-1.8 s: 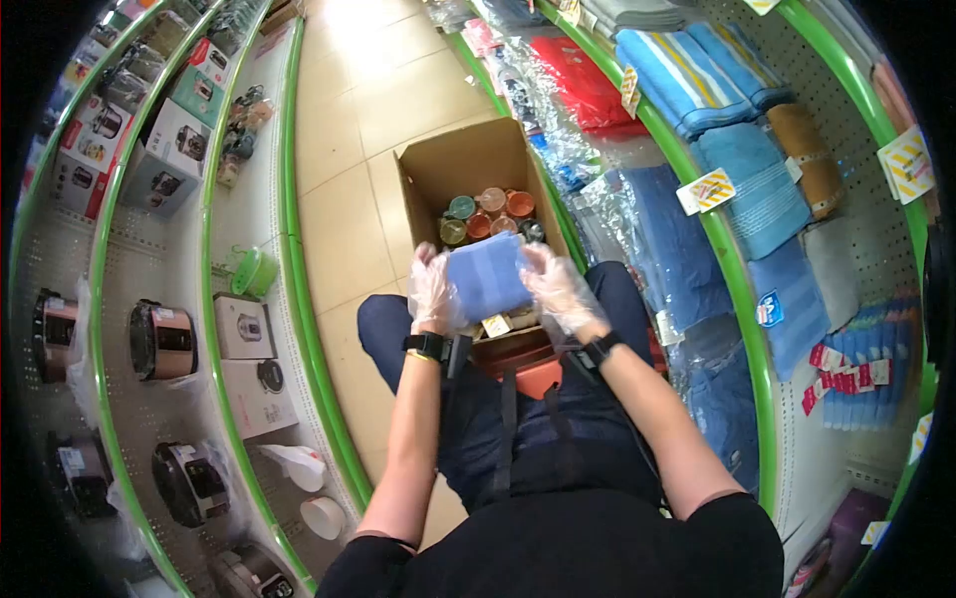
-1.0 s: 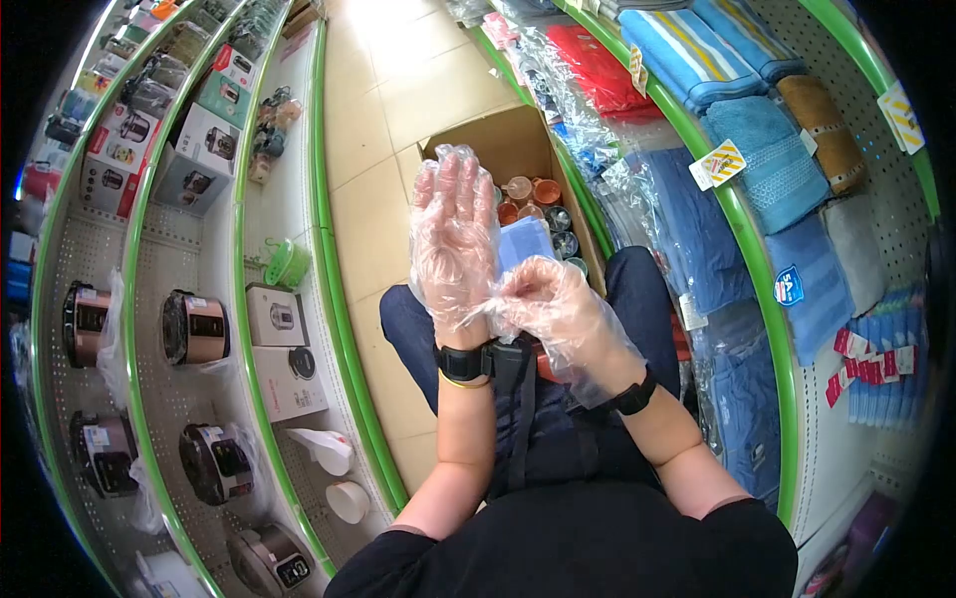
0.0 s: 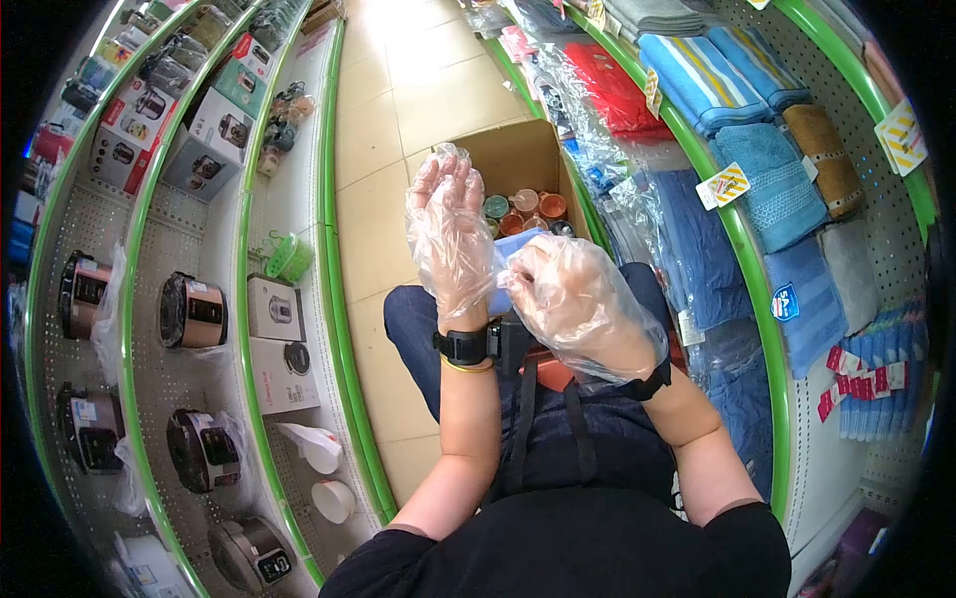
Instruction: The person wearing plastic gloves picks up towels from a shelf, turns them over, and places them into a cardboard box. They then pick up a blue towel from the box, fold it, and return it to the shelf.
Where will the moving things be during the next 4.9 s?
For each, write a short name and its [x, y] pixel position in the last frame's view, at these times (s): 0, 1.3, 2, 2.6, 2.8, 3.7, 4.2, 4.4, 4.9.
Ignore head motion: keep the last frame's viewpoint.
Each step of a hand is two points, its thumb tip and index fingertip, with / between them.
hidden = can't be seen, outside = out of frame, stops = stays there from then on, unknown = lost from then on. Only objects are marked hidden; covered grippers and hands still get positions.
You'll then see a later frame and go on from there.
left hand: [446, 186]/[435, 163] [388, 186]/[394, 143] [438, 188]/[460, 126] [461, 198]/[509, 137] [462, 205]/[512, 143] [596, 278]/[642, 227] [649, 307]/[692, 280] [654, 384]/[675, 373] [599, 308]/[610, 281]
right hand: [524, 281]/[528, 276] [513, 283]/[500, 249] [493, 257]/[483, 239] [498, 243]/[486, 227] [507, 232]/[494, 216] [491, 250]/[484, 247] [498, 271]/[491, 274] [524, 268]/[522, 272] [549, 293]/[534, 273]

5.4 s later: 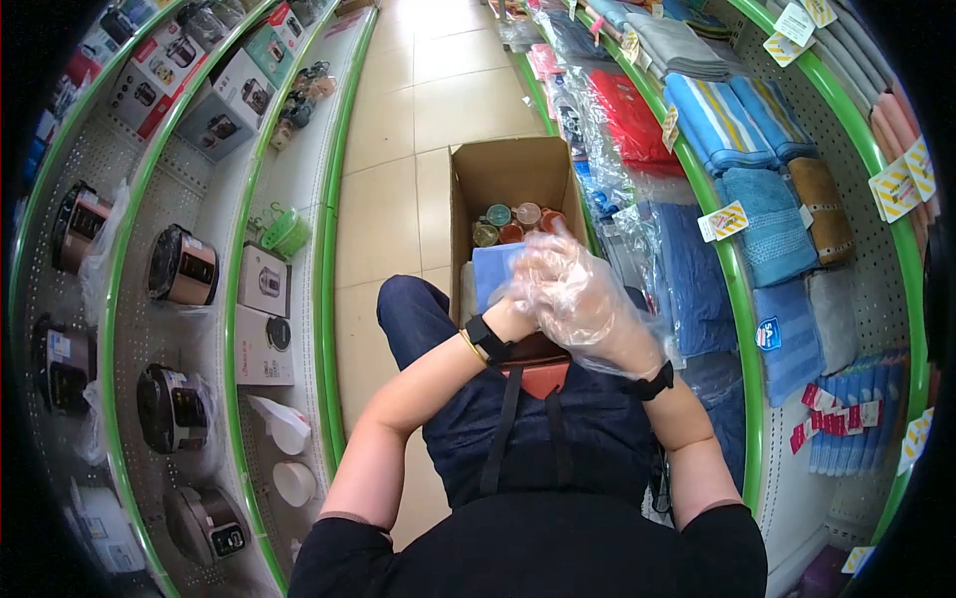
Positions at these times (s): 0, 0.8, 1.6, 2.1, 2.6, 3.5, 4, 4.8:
left hand: [564, 306]/[580, 280] [577, 274]/[592, 231] [570, 307]/[578, 268] [501, 252]/[508, 239] [591, 314]/[599, 296] [573, 242]/[571, 248] [578, 306]/[587, 253] [586, 309]/[591, 305]
right hand: [535, 314]/[534, 294] [539, 297]/[533, 269] [535, 303]/[523, 297] [547, 252]/[547, 222] [539, 348]/[528, 337] [521, 316]/[510, 292] [527, 374]/[540, 362] [524, 352]/[516, 338]

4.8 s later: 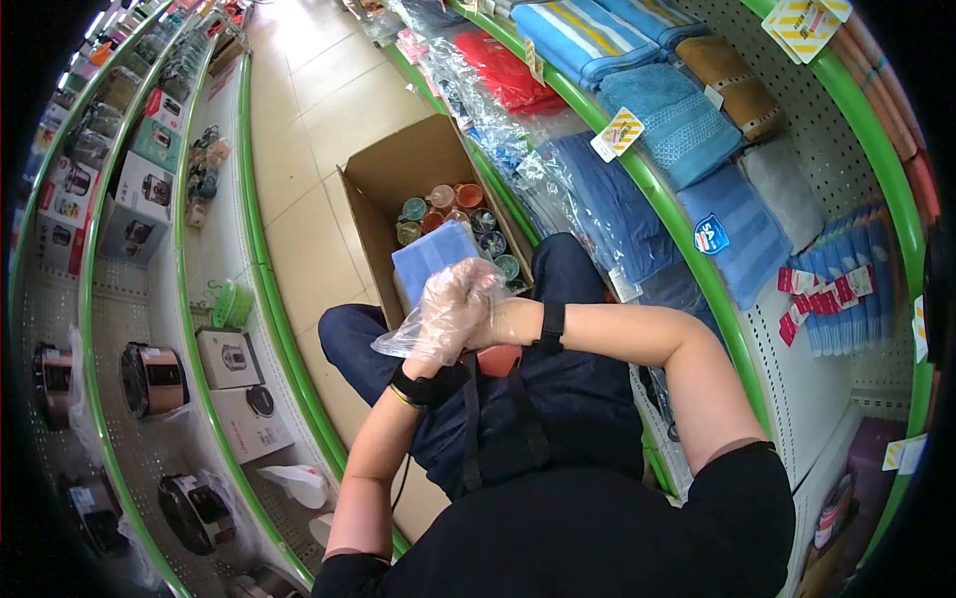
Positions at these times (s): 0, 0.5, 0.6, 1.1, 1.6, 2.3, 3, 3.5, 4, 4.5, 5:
folded blue towel with shield label: [735, 232] [735, 232] [735, 232] [735, 232] [735, 232] [735, 232] [735, 232] [735, 232] [739, 237] [528, 283] [439, 261]
left hand: [489, 284]/[493, 277] [469, 266]/[471, 267] [457, 258]/[465, 255] [503, 303]/[500, 304] [454, 278]/[454, 272] [441, 286]/[442, 289] [441, 289]/[442, 290] [440, 290]/[439, 289] [439, 291]/[441, 290] [412, 282]/[431, 283] [414, 282]/[405, 263]
right hand: [453, 344]/[441, 332] [469, 385]/[479, 373] [470, 393]/[480, 378] [465, 427]/[459, 429] [537, 222]/[499, 230] [782, 221]/[795, 212] [764, 276]/[790, 270] [797, 261]/[760, 259] [774, 269]/[770, 257] [568, 288]/[558, 279] [457, 255]/[465, 246]

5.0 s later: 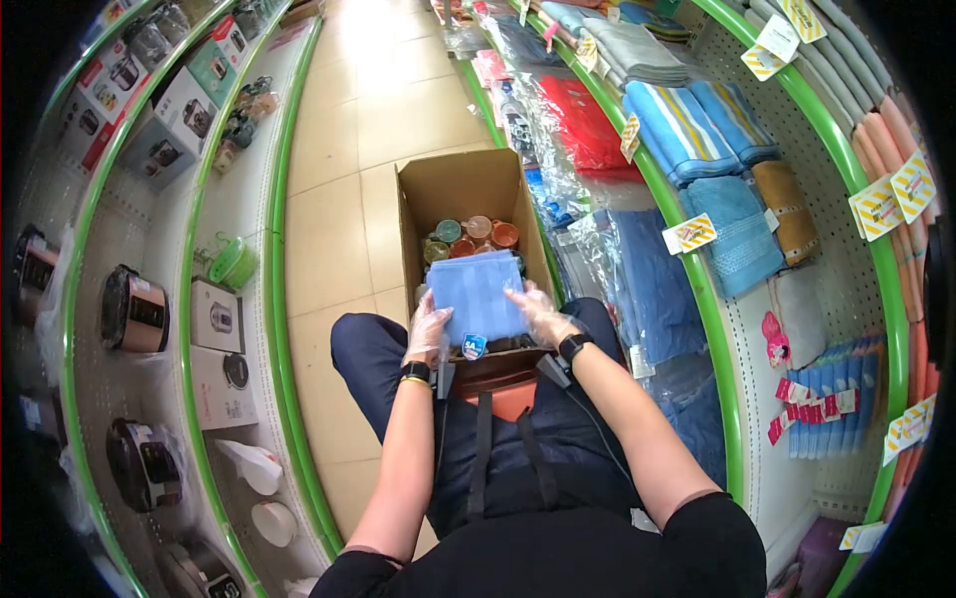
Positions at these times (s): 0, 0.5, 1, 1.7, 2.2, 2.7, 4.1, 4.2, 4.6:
folded blue towel with yellow tag: [471, 294] [471, 294] [471, 294] [471, 294] [471, 294] [471, 294] [480, 303] [492, 307] [550, 323]
folded blue towel with shield label: [476, 295] [477, 301] [509, 320] [695, 336] [769, 345] [763, 335] [772, 334] stops
left hand: [449, 309]/[443, 287] [463, 317]/[458, 314] [464, 340]/[468, 316] [441, 305]/[441, 307] [438, 310]/[438, 313] [428, 315]/[428, 317] [465, 333]/[468, 316] [463, 318]/[466, 314] [506, 340]/[512, 320]
right hand: [504, 297]/[509, 289] [514, 318]/[519, 311] [563, 304]/[536, 310] [713, 392]/[716, 375] [773, 382]/[776, 369] [761, 386]/[767, 377] [529, 309]/[530, 300] [539, 317]/[535, 308] [598, 331]/[579, 320]

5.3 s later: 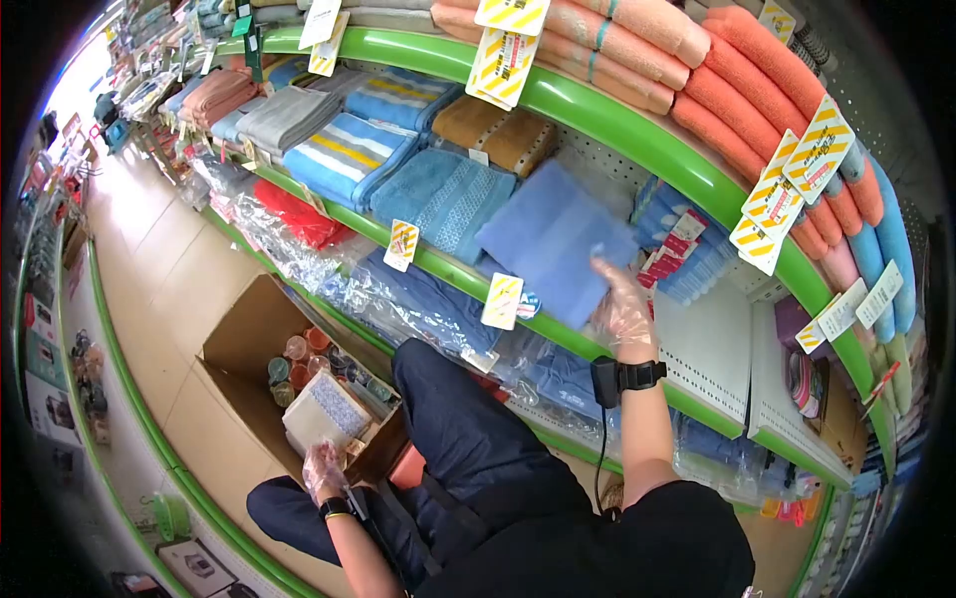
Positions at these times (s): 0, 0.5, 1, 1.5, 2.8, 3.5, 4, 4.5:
folded blue towel with yellow tag: [557, 244] [555, 252] [553, 253] [568, 256] [324, 411] stops
folded blue towel with shield label: [500, 275] [500, 275] [500, 275] [500, 275] [500, 275] [500, 275] [500, 275] [552, 267]
left hand: [316, 446]/[318, 444] [315, 447]/[320, 445] [314, 446]/[319, 445] [316, 443]/[319, 433] [304, 437]/[298, 425] [313, 436]/[313, 438] [311, 437]/[317, 444] [312, 442]/[306, 443]
right hand: [607, 260]/[596, 251] [591, 263]/[593, 266] [617, 252]/[597, 248] [627, 291]/[623, 277] [426, 377]/[420, 368] [640, 294]/[628, 285] [603, 252]/[589, 253] [604, 266]/[598, 261]

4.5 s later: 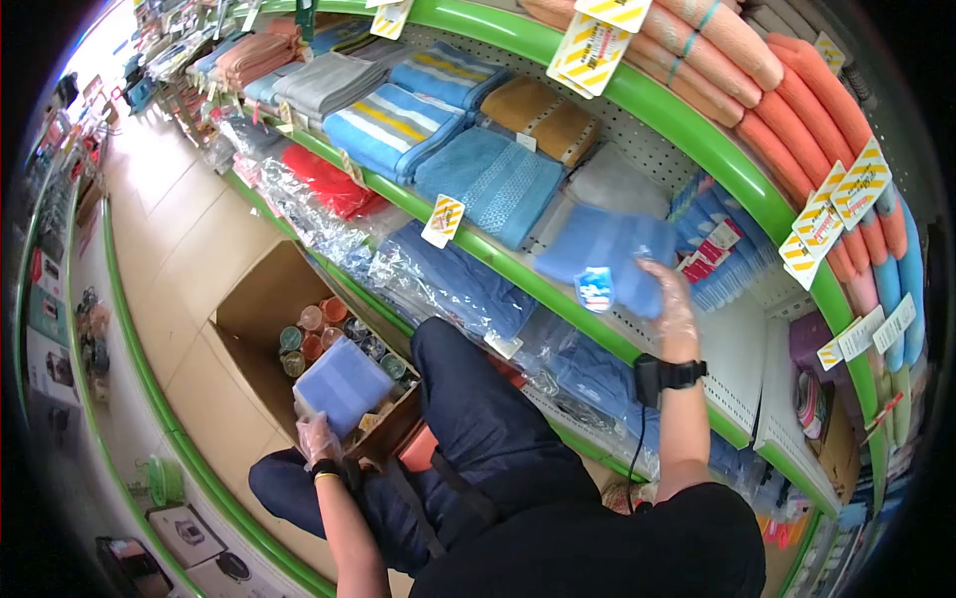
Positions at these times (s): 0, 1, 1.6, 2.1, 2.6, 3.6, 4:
folded blue towel with shield label: [608, 259] [334, 385] [334, 387] [328, 384] [447, 379] [589, 254] [586, 252]
left hand: [322, 415]/[315, 416] [315, 408]/[307, 390] [333, 409]/[325, 417] [307, 398]/[312, 388] [382, 419]/[380, 397] [337, 416]/[335, 409] [319, 413]/[316, 409]
right hand: [643, 264]/[638, 259] [382, 364]/[378, 355] [428, 378]/[425, 364] [420, 352]/[409, 365] [498, 388]/[482, 383] [623, 273]/[628, 252] [618, 268]/[629, 254]

